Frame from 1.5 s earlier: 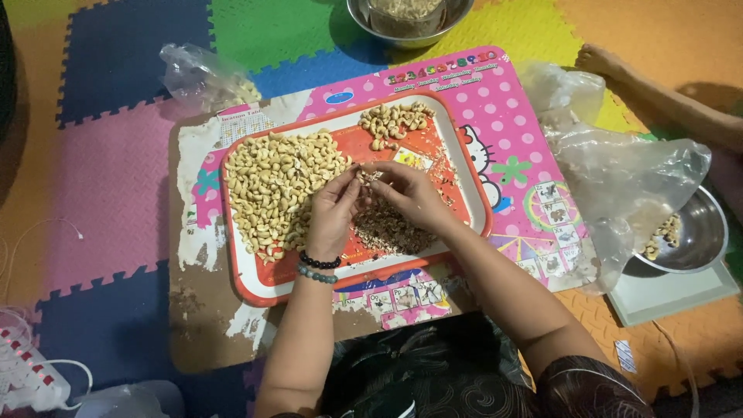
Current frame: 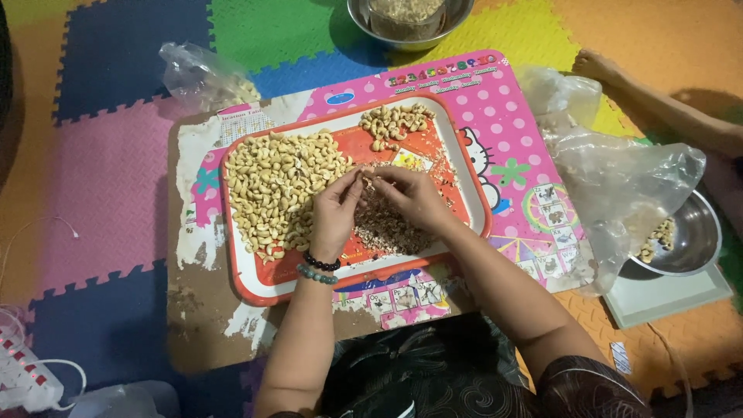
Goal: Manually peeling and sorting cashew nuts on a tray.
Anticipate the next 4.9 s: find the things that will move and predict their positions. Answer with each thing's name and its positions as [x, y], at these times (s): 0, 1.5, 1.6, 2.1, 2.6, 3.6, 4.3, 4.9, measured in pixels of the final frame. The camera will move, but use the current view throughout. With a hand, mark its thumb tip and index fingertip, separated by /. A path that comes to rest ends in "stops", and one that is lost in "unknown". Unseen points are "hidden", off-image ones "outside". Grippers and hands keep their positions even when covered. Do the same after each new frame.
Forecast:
small dark peeling knife: [370, 175] hidden hidden [459, 161] [375, 169] [371, 176] [371, 176] hidden
cashew nut: [362, 175] [350, 174] [315, 161] hidden hidden hidden hidden hidden
left hand: [360, 182]/[361, 168] [350, 179]/[350, 166] [325, 172]/[316, 154] [353, 181]/[350, 166] [357, 180]/[363, 181] [357, 183]/[357, 170] [359, 184]/[359, 174] [353, 177]/[362, 174]
right hand: [377, 186]/[369, 173] [393, 162]/[387, 145] [413, 144]/[418, 120] [396, 146]/[392, 123] [367, 183]/[363, 146] [369, 183]/[361, 166] [371, 184]/[364, 167] [377, 169]/[370, 156]

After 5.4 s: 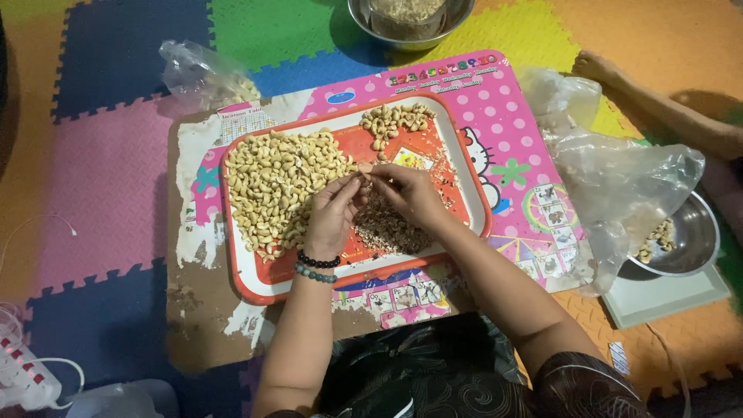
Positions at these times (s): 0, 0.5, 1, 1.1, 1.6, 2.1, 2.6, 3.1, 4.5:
small dark peeling knife: hidden hidden hidden hidden hidden hidden [391, 160] hidden [380, 173]
right hand: [374, 178]/[368, 169] [375, 174]/[369, 167] [373, 184]/[368, 169] [379, 179]/[365, 168] [369, 184]/[364, 164] [383, 166]/[378, 156] [385, 166]/[378, 152] [370, 184]/[361, 170] [366, 187]/[371, 147]

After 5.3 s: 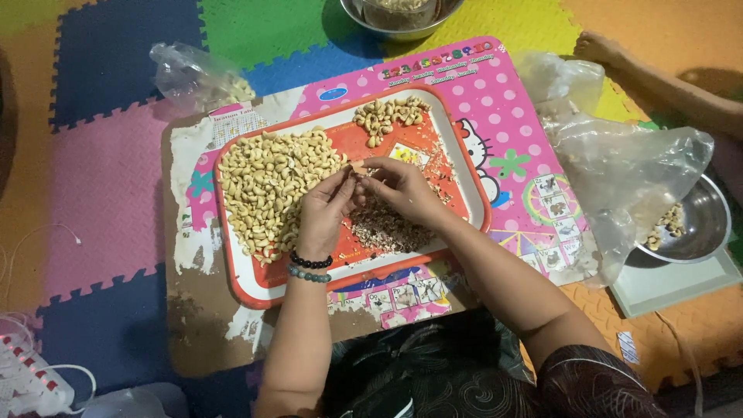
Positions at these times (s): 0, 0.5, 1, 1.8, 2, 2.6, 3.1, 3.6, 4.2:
small dark peeling knife: hidden hidden hidden hidden hidden [400, 151] [422, 155] [442, 159] [379, 171]
cashew nut: hidden hidden hidden hidden hidden hidden hidden [361, 125] [364, 173]
left hand: [351, 181]/[351, 169] [351, 183]/[351, 176] [348, 179]/[352, 172] [354, 182]/[349, 171] [355, 184]/[346, 170] [310, 169]/[292, 148] [349, 177]/[331, 153] [350, 183]/[350, 168] [358, 179]/[356, 173]
right hand: [364, 178]/[359, 161] [364, 184]/[355, 170] [369, 174]/[362, 165] [365, 177]/[358, 169] [366, 181]/[358, 168] [408, 134]/[404, 127] [396, 154]/[402, 110] [375, 152]/[366, 127] [365, 177]/[373, 137]

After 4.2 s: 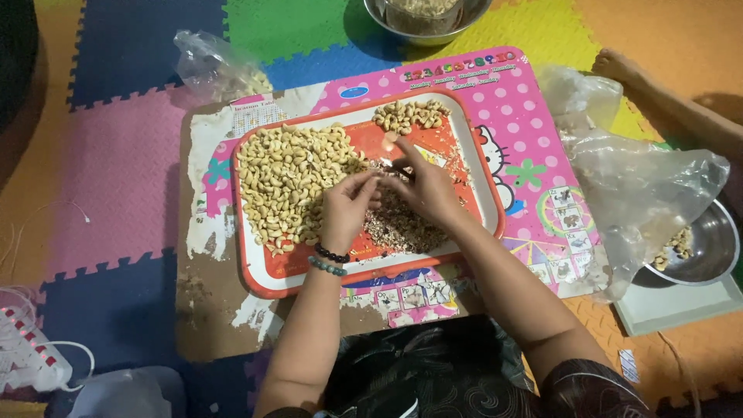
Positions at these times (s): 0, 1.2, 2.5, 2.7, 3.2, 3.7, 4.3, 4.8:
small dark peeling knife: [396, 172] [381, 171] hidden hidden hidden hidden hidden hidden
cashew nut: [381, 173] [371, 170] stops
left hand: [375, 178]/[373, 172] [369, 175]/[370, 172] [364, 174]/[371, 171] [359, 175]/[364, 166] [368, 178]/[367, 167] [365, 176]/[369, 171] stops
right hand: [382, 176]/[392, 137] [380, 180]/[380, 166] [379, 177]/[378, 159] [380, 183]/[376, 161] stops

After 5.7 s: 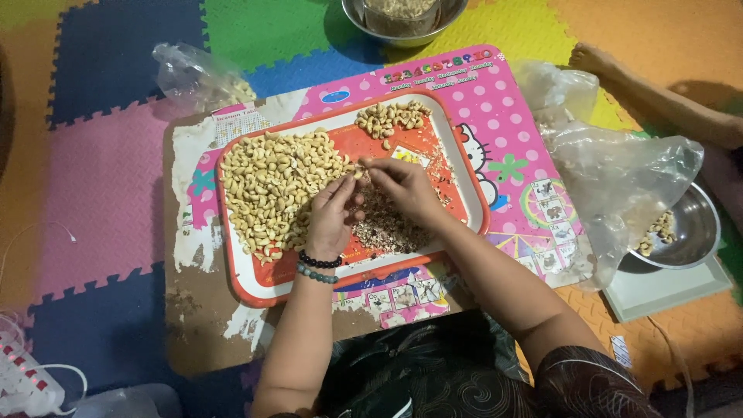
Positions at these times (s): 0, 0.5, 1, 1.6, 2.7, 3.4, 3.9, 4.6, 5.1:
cashew nut: hidden hidden [409, 110] [358, 177] stops
left hand: [350, 176]/[359, 175] [328, 174]/[305, 160] [355, 180]/[355, 165] [352, 177]/[355, 168] [356, 179]/[359, 172] [358, 181]/[360, 176] [355, 181]/[359, 176] [349, 177]/[358, 177] [362, 183]/[352, 173]
right hand: [372, 171]/[363, 165] [424, 148]/[423, 121] [415, 128]/[406, 104] [386, 162]/[382, 142] [373, 182]/[365, 169] [379, 181]/[366, 173] [378, 181]/[363, 169] stops

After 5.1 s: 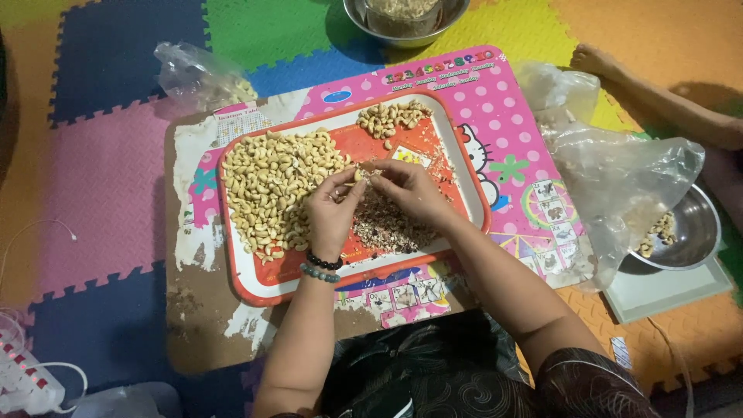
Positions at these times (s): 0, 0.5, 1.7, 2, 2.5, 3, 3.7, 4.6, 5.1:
cashew nut: hidden hidden [377, 162] [366, 174] stops
left hand: [363, 182]/[353, 172] [332, 167]/[320, 150] [373, 166]/[376, 156] [361, 179]/[363, 171] [361, 180]/[361, 171] stops
right hand: [374, 182]/[366, 167] [425, 136]/[426, 118] [395, 160]/[390, 139] [375, 178]/[369, 160] [376, 182]/[368, 166] stops

